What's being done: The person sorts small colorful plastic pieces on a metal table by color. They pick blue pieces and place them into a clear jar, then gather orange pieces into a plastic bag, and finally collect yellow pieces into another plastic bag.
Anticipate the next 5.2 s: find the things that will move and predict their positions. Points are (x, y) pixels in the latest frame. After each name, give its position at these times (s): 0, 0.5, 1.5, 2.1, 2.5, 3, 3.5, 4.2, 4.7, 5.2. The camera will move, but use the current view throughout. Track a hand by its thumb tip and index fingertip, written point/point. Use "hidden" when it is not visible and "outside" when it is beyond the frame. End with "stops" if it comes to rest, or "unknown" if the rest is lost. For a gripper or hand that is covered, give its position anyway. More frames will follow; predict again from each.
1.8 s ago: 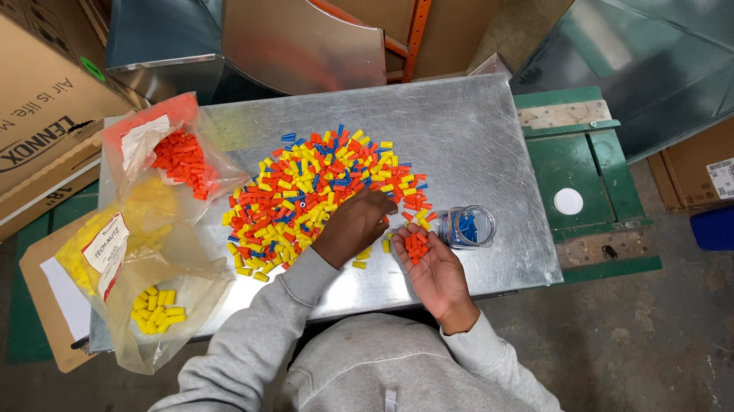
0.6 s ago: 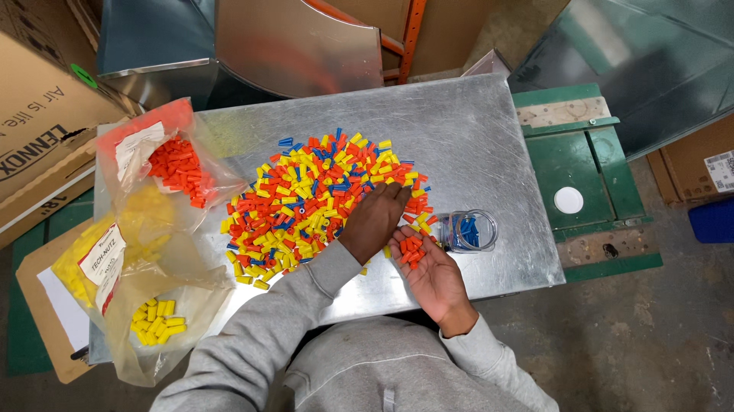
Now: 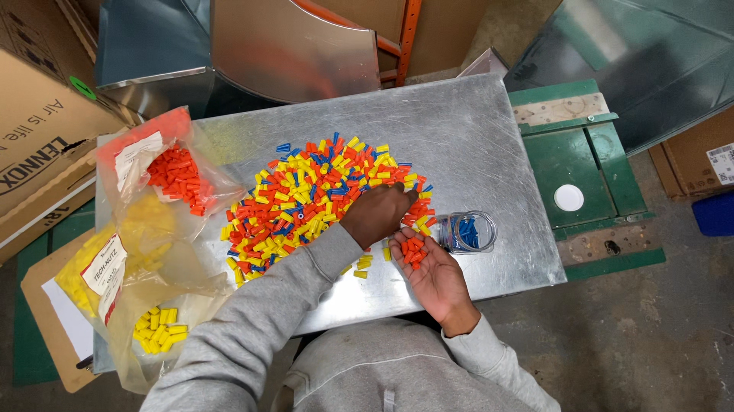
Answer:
handful of orange wire nuts: (413, 252) (413, 250) (414, 250) (422, 268) (426, 273) (424, 273) (395, 251) (242, 214) hidden hidden
left hand: (394, 218)/(409, 200) (394, 218)/(405, 205) (403, 226)/(410, 225) (400, 240)/(409, 224) (404, 231)/(416, 215) (401, 234)/(402, 228) (381, 238)/(394, 218) (308, 317)/(307, 325) (305, 319)/(304, 326) (320, 303)/(326, 295)
right hand: (428, 237)/(408, 230) (427, 236)/(407, 229) (431, 238)/(410, 230) (440, 254)/(418, 243) (443, 263)/(422, 252) (442, 261)/(419, 250) (413, 235)/(394, 227) (258, 184)/(230, 197) (227, 164)/(196, 178) (405, 257)/(395, 256)

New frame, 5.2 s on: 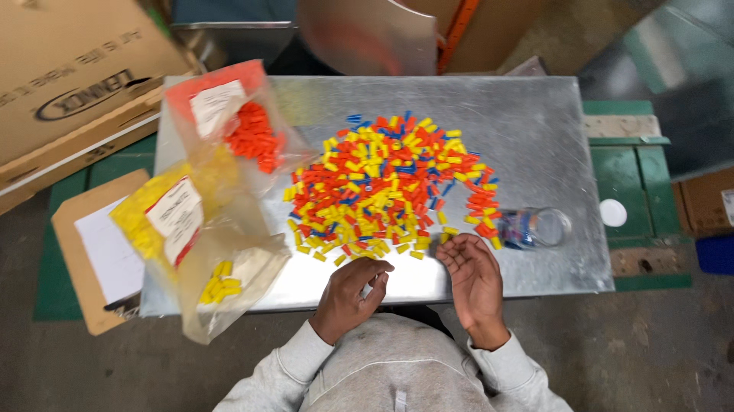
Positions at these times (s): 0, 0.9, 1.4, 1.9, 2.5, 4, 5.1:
handful of orange wire nuts: hidden hidden (467, 202) (476, 232) (467, 252) (462, 253) (461, 242)
left hand: (386, 276)/(391, 269) (470, 217)/(491, 207) (463, 215)/(478, 208) (488, 246)/(514, 241) (466, 176)/(477, 170) (425, 186)/(429, 167) (450, 186)/(454, 179)
right hand: (468, 245)/(458, 242) (496, 262)/(487, 252) (490, 255)/(482, 245) (494, 215)/(480, 214) (482, 239)/(462, 228) (478, 237)/(458, 227) (478, 228)/(456, 220)

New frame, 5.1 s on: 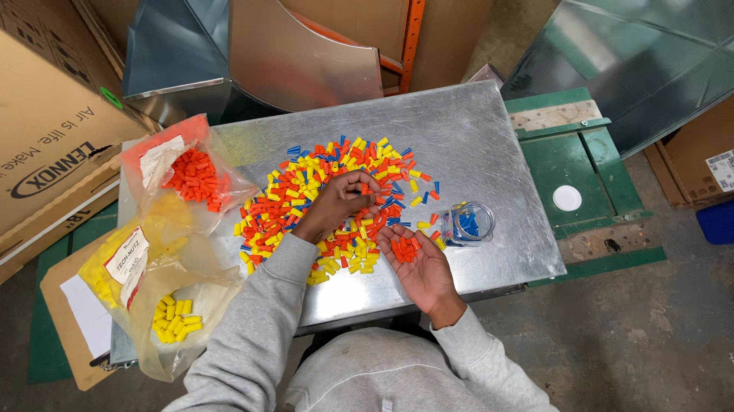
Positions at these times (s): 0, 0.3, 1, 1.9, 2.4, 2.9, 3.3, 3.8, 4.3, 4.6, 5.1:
handful of orange wire nuts: (405, 248) (401, 238) (394, 219) (288, 207) (187, 175) hidden hidden hidden hidden hidden hidden
left hand: (376, 197)/(379, 190) (380, 201)/(383, 189) (391, 221)/(403, 197) (290, 271)/(290, 262) (284, 277)/(288, 275) (270, 250)/(254, 226) (289, 223)/(279, 196) (299, 211)/(295, 199) (278, 191)/(282, 181) (253, 179)/(276, 173) (254, 177)/(280, 179)
right hand: (418, 232)/(397, 228) (414, 221)/(392, 214) (411, 205)/(392, 196) (297, 189)/(269, 188) (206, 116)/(195, 143) (325, 193)/(310, 192) (340, 229)/(330, 228) (333, 229)/(324, 229) (330, 227)/(320, 227) (322, 224)/(308, 225) (318, 222)/(303, 221)

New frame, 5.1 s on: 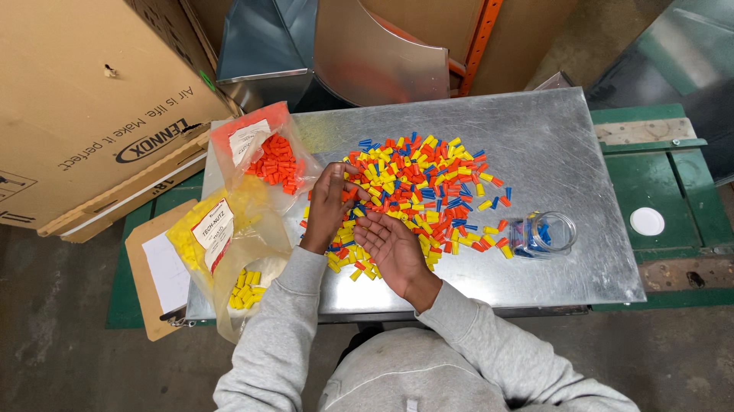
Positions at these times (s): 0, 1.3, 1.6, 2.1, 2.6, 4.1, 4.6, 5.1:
handful of orange wire nuts: (349, 195) (343, 190) (338, 193) (336, 190) (370, 202) hidden hidden hidden
left hand: (334, 167)/(357, 171) (319, 173)/(345, 173) (310, 179)/(337, 177) (312, 174)/(337, 176) (336, 177)/(376, 181) (303, 267)/(310, 261) (372, 286)/(369, 271) (400, 268)/(402, 258)
right hand: (385, 217)/(370, 214) (377, 200)/(366, 193) (367, 205)/(365, 193) (394, 202)/(393, 190) (408, 201)/(396, 194) (350, 158)/(336, 157) (406, 287)/(393, 285) (427, 283)/(416, 282)

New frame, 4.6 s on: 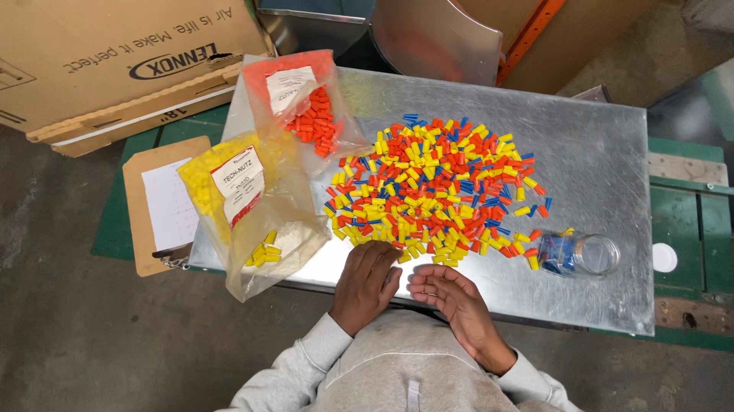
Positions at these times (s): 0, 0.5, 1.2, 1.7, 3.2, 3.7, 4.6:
handful of yellow wire nuts: hidden hidden hidden (415, 200) (427, 289) (420, 282) (396, 270)
left hand: (399, 269)/(401, 253) (429, 256)/(433, 246) (430, 236)/(426, 234) (405, 176)/(425, 187) (362, 273)/(361, 255) (384, 255)/(375, 232) (363, 247)/(364, 236)
right hand: (432, 276)/(417, 271) (454, 276)/(441, 273) (458, 263)/(444, 259) (453, 230)/(432, 216) (436, 266)/(411, 259) (430, 260)/(405, 255) (410, 247)/(382, 244)

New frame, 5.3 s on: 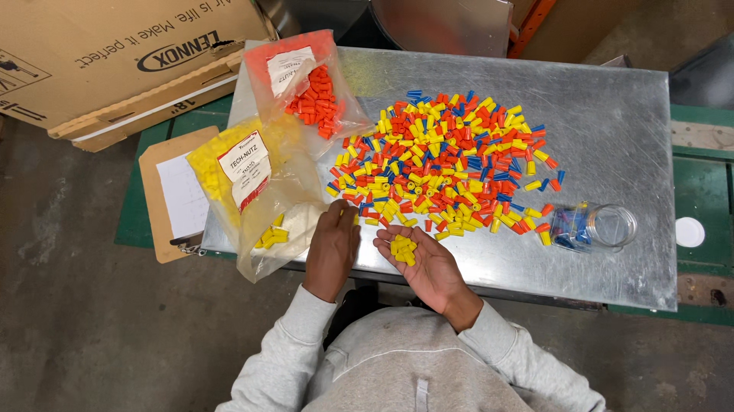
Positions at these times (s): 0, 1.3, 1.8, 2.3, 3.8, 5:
handful of yellow wire nuts: (403, 250) (406, 254) (418, 255) (426, 257) (439, 250) (461, 269)
left hand: (355, 226)/(357, 211) (391, 248)/(395, 240) (390, 234)/(394, 223) (392, 219)/(403, 196) (443, 253)/(450, 240) (404, 230)/(416, 217)
right hand: (416, 228)/(392, 225) (414, 234)/(393, 228) (428, 235)/(406, 230) (439, 239)/(415, 234) (447, 228)/(432, 225) (471, 251)/(454, 250)

